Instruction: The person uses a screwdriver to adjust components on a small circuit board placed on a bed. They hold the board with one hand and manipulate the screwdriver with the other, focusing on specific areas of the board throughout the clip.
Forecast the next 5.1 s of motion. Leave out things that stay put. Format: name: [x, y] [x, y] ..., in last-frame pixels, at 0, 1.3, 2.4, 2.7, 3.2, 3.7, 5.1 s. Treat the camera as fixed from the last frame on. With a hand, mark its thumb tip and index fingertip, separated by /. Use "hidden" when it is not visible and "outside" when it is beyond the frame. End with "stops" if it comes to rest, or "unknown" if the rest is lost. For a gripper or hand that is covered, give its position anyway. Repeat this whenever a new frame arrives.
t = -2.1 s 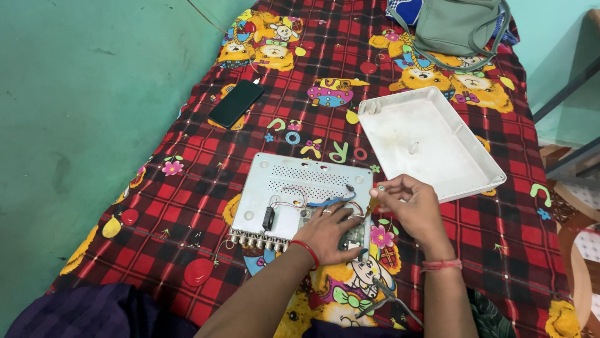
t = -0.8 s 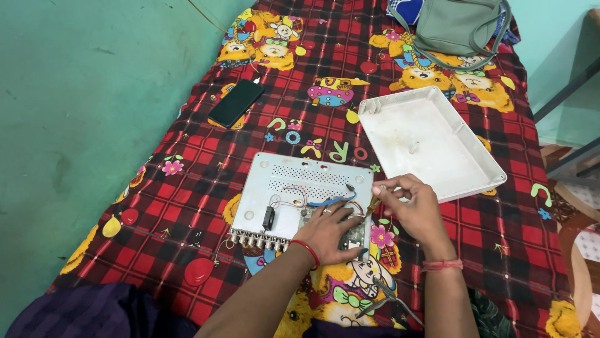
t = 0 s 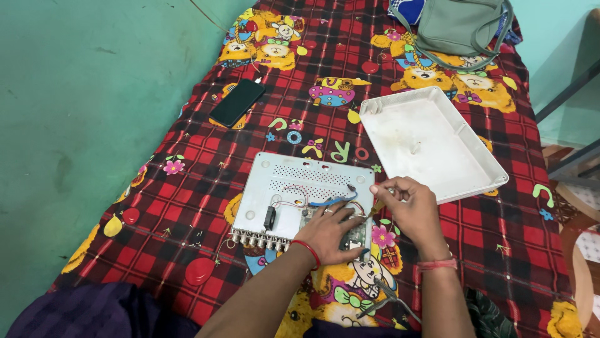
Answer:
right hand: [374, 191]/[379, 191] [380, 189]/[392, 189] [378, 191]/[380, 189] [385, 196]/[379, 192] [389, 193]/[377, 192] [389, 191]/[375, 193] [382, 197]/[378, 191]

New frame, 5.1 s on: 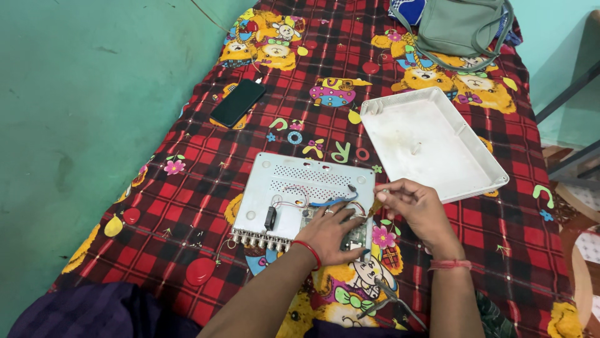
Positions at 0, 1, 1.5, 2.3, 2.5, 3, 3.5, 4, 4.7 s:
right hand: [382, 197]/[378, 191] [381, 197]/[378, 184] [380, 199]/[380, 189] [386, 193]/[381, 188] [387, 189]/[378, 190] [382, 187]/[381, 184] [379, 188]/[379, 187] [388, 195]/[380, 191] [391, 184]/[395, 180]

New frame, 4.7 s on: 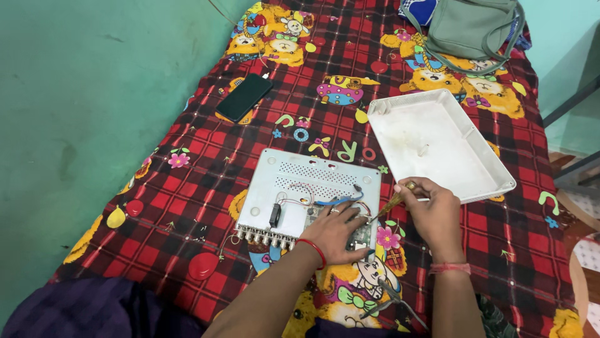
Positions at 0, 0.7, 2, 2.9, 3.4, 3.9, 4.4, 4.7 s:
yellow-handled screwdriver: [391, 204] [388, 207] [401, 212] [394, 213] stops
right hand: [400, 187]/[403, 183] [395, 199]/[396, 184] [413, 199]/[418, 194] [404, 203]/[408, 195] [400, 204]/[402, 194] [395, 201]/[392, 194] [389, 201]/[390, 190] [395, 203]/[404, 193]

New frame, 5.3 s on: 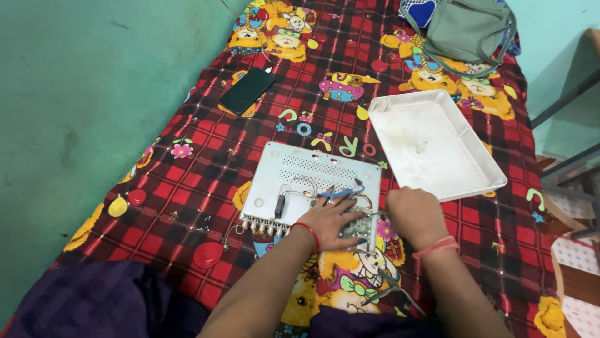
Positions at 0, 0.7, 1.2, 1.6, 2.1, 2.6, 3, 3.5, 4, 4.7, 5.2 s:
yellow-handled screwdriver: [382, 212] [379, 214] [385, 217] [398, 230] [369, 202] [365, 196] [365, 196] [366, 198] [394, 188] [433, 208] [421, 206]
left hand: [358, 243]/[361, 213] [357, 241]/[359, 211] [356, 242]/[358, 211] [357, 244]/[358, 210] [358, 242]/[357, 209] [347, 226]/[352, 212] [309, 221]/[311, 217] [276, 255]/[275, 249] [270, 251]/[271, 253] [370, 244]/[372, 240] [372, 239]/[370, 238]
right hand: [394, 207]/[399, 209] [386, 212]/[395, 205] [390, 219]/[405, 218] [395, 227]/[404, 226] [371, 211]/[374, 205] [371, 207]/[375, 202] [371, 206]/[375, 201] [372, 206]/[376, 201] [402, 203]/[406, 198] [441, 214]/[444, 212] [428, 210]/[431, 206]

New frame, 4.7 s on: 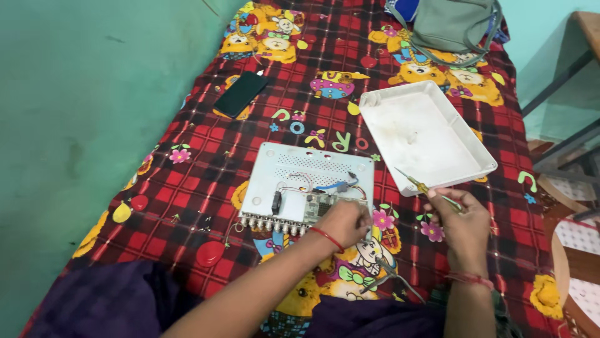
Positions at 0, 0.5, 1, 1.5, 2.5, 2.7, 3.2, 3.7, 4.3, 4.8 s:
yellow-handled screwdriver: [424, 189] [413, 188] [414, 186] [414, 186] [414, 185] [415, 187] [420, 205] [406, 208] [404, 207] [386, 208]
left hand: [367, 228]/[368, 224] [370, 224]/[368, 224] [364, 215]/[362, 210] [372, 209]/[368, 205] [365, 216]/[359, 205] [372, 208]/[368, 205] [356, 237]/[363, 209] [351, 236]/[358, 211] stops
right hand: [431, 193]/[435, 192] [419, 191]/[423, 188] [420, 189]/[423, 187] [421, 189]/[423, 186] [421, 189]/[424, 186] [419, 189]/[422, 185] [426, 196]/[431, 202] [404, 203]/[410, 208] [409, 200]/[416, 201] [388, 200]/[389, 201]

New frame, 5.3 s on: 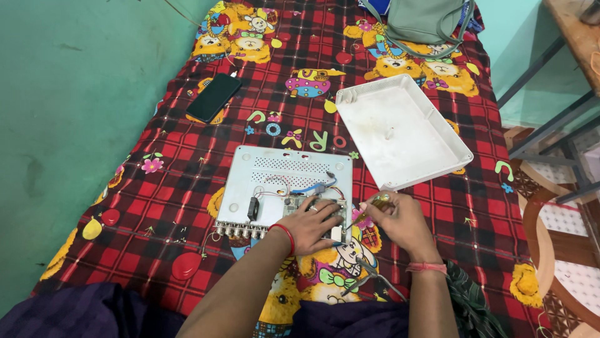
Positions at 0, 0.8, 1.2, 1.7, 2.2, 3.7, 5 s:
yellow-handled screwdriver: [365, 213] [364, 213] [363, 213] [359, 214] [359, 215] [361, 211] [355, 204]
left hand: [334, 243]/[339, 217] [334, 243]/[340, 217] [334, 243]/[339, 217] [335, 243]/[340, 217] [334, 244]/[340, 217] [347, 231]/[344, 228] [349, 227]/[342, 226]
right hand: [364, 207]/[368, 208] [363, 207]/[366, 209] [362, 208]/[367, 208] [356, 213]/[358, 209] [356, 214]/[357, 210] [367, 199]/[358, 193] [361, 192]/[352, 186]

